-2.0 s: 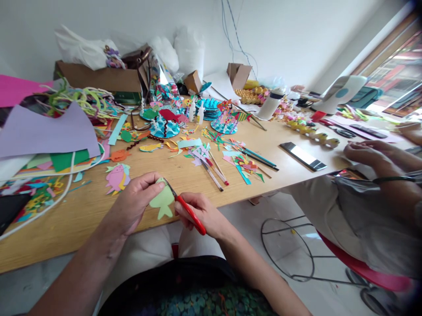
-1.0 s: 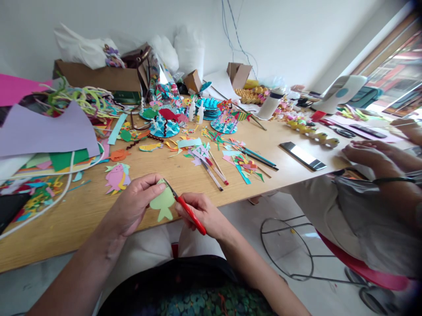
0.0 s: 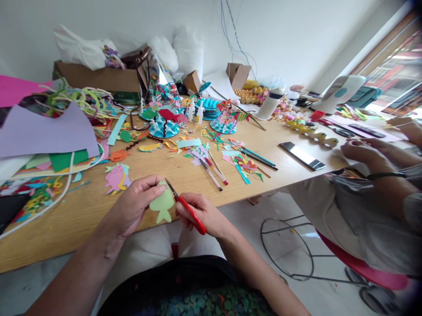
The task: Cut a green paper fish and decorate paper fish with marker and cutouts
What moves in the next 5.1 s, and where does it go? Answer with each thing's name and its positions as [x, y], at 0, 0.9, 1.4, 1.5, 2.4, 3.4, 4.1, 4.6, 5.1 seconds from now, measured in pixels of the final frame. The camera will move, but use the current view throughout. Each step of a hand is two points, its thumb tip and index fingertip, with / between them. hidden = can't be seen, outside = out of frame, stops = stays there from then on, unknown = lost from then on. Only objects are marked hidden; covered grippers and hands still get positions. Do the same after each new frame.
green paper fish: [162, 202] [159, 194] [159, 184] [160, 182] [166, 181] stops
red-handled scissors: [187, 210] [240, 181] stops
white glue bottle: [191, 111] [191, 111] [191, 111] [191, 111] [191, 111] [191, 111] [192, 103] [193, 97] [165, 126]
left hand: [172, 187]/[167, 194] [166, 185]/[161, 191] [163, 179]/[158, 183] [165, 178]/[160, 181] [155, 183]/[162, 189] [157, 177]/[169, 175] unknown
right hand: [170, 205]/[184, 217] [237, 179]/[247, 184] [230, 173]/[236, 178] [212, 173]/[213, 178] [171, 176]/[168, 174] [190, 111]/[191, 103] [187, 105]/[190, 104] [195, 92]/[195, 83] [170, 117]/[165, 86]

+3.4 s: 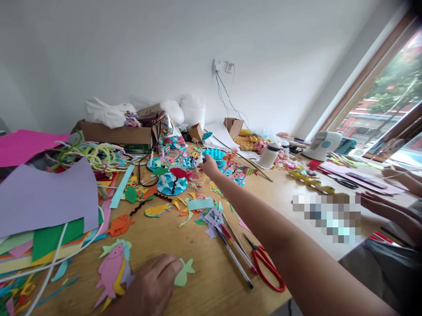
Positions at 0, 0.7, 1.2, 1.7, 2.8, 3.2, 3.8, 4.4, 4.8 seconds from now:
white glue bottle: [200, 162] [201, 158] [203, 154] [190, 215] [185, 281] [203, 279] [203, 244] [192, 252] [191, 249]
right hand: [199, 166]/[200, 158] [195, 157]/[198, 156] [205, 150]/[204, 142] [195, 202]/[190, 168] outside/[194, 268] [192, 302]/[200, 258] [191, 255]/[198, 246] [178, 263]/[189, 255] [177, 261]/[186, 252]

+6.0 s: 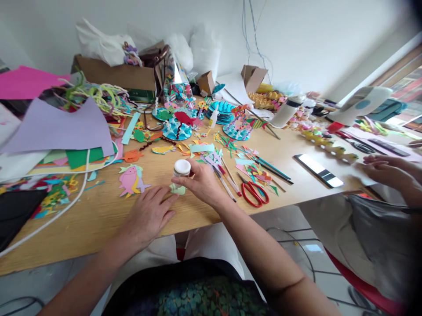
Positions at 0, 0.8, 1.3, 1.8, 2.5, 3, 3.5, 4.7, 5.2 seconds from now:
white glue bottle: [181, 171] [187, 168] [192, 171] [189, 171] [183, 169] [183, 171] [184, 173] [185, 168] [188, 168]
right hand: [171, 178]/[181, 177] [176, 177]/[184, 172] [181, 179]/[188, 173] [177, 180]/[183, 175] [173, 180]/[180, 175] [175, 181]/[181, 175] [174, 185]/[181, 178] [175, 178]/[182, 173] [178, 178]/[184, 172]

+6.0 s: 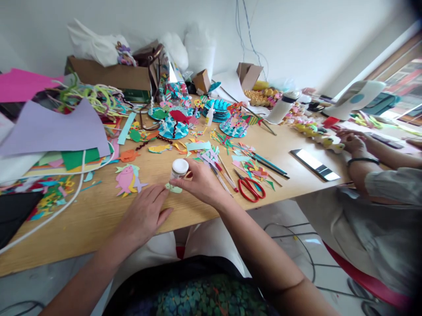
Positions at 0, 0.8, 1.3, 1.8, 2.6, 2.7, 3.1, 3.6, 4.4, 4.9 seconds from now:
white glue bottle: [179, 170] [184, 172] [185, 166] [184, 165] [177, 171] [176, 171] [180, 171] [187, 170] [178, 165] [184, 163]
right hand: [170, 181]/[178, 176] [176, 182]/[182, 176] [176, 177]/[182, 171] [175, 175]/[181, 169] [168, 182]/[176, 177] [168, 182]/[175, 176] [172, 183]/[179, 178] [177, 181]/[183, 175] [167, 176]/[173, 169] [175, 173]/[181, 168]

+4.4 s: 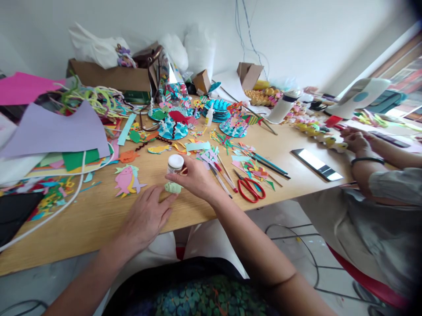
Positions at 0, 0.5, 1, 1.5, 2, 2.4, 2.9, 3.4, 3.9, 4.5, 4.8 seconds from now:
white glue bottle: [175, 165] [182, 163] [184, 170] [181, 173] [184, 168] [178, 166] [173, 166] [181, 163] [175, 165] [182, 164] [182, 168]
right hand: [165, 176]/[171, 169] [172, 174]/[178, 168] [176, 180]/[181, 175] [174, 185]/[181, 180] [174, 179]/[180, 173] [168, 177]/[174, 170] [164, 176]/[169, 168] [173, 173]/[179, 168] [166, 176]/[172, 168] [174, 175]/[181, 170] [173, 179]/[181, 174]

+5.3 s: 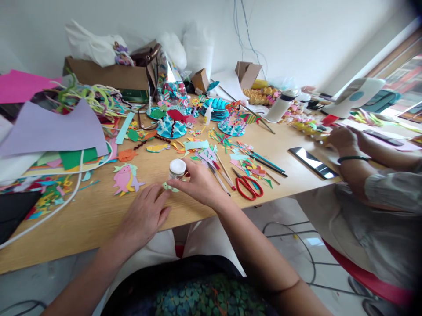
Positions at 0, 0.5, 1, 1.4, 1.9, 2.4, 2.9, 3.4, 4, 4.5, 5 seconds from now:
white glue bottle: [177, 169] [174, 171] [175, 172] [182, 171] [183, 171] [184, 167] [177, 165] [171, 162] [181, 165] [180, 166] [192, 162]
right hand: [168, 181]/[176, 176] [165, 182]/[174, 176] [167, 183]/[175, 178] [174, 182]/[182, 178] [174, 182]/[182, 177] [175, 178]/[181, 174] [168, 176]/[176, 171] [162, 172]/[169, 166] [173, 177]/[181, 172] [171, 178]/[179, 173] [180, 170]/[188, 165]

